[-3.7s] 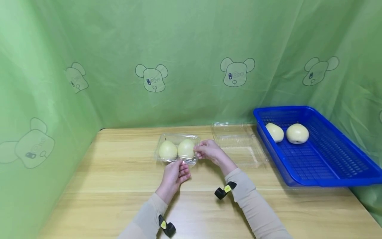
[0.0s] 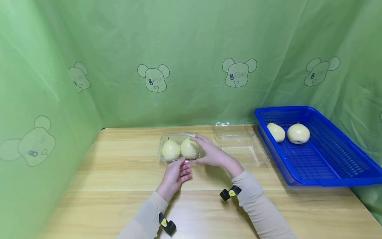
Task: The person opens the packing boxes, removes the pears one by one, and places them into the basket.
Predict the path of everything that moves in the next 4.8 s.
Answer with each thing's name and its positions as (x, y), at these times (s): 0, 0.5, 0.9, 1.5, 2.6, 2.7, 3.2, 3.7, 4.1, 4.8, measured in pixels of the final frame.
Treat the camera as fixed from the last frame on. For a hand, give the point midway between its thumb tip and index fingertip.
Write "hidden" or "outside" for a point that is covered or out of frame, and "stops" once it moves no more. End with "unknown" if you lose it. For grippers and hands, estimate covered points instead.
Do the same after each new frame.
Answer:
clear plastic clamshell box: (180, 148) (180, 148) (180, 148) (181, 148) (183, 148) (183, 148) (187, 147) stops
left hand: (197, 159) (197, 159) (197, 159) (197, 159) (192, 158) (192, 158) (193, 160) (194, 161) (196, 161) (203, 164)

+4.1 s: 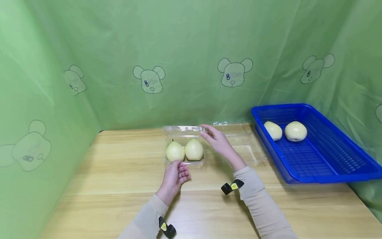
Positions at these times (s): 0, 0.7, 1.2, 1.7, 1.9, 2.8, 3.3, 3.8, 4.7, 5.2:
clear plastic clamshell box: (184, 146) (185, 145) (184, 144) (184, 144) (184, 143) (184, 143) (182, 144) (182, 142) (182, 140) (182, 139)
left hand: (193, 161) (201, 164) (199, 159) (179, 145) (172, 140) (174, 142) (174, 144) (174, 145) unknown

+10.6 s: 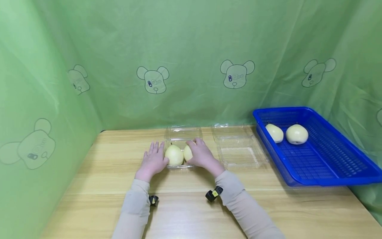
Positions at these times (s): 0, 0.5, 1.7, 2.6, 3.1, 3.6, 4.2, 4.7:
pale yellow pear: (192, 153) (192, 153) (191, 151) (197, 142) (207, 136) (214, 132) (221, 130) (230, 128)
right hand: (196, 152) (196, 154) (195, 149) (201, 141) (210, 135) (218, 131) (225, 128) (234, 126)

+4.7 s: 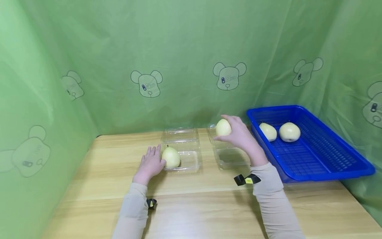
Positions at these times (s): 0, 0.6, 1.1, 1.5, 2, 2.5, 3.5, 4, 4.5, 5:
pale yellow pear: (224, 128) (238, 124) (251, 118) (260, 117) (273, 116) (282, 116) (287, 125) (290, 131) (293, 134) (296, 135)
right hand: (228, 126) (241, 123) (253, 117) (262, 115) (275, 113) (284, 112) (290, 120) (295, 126) (296, 129) (300, 131)

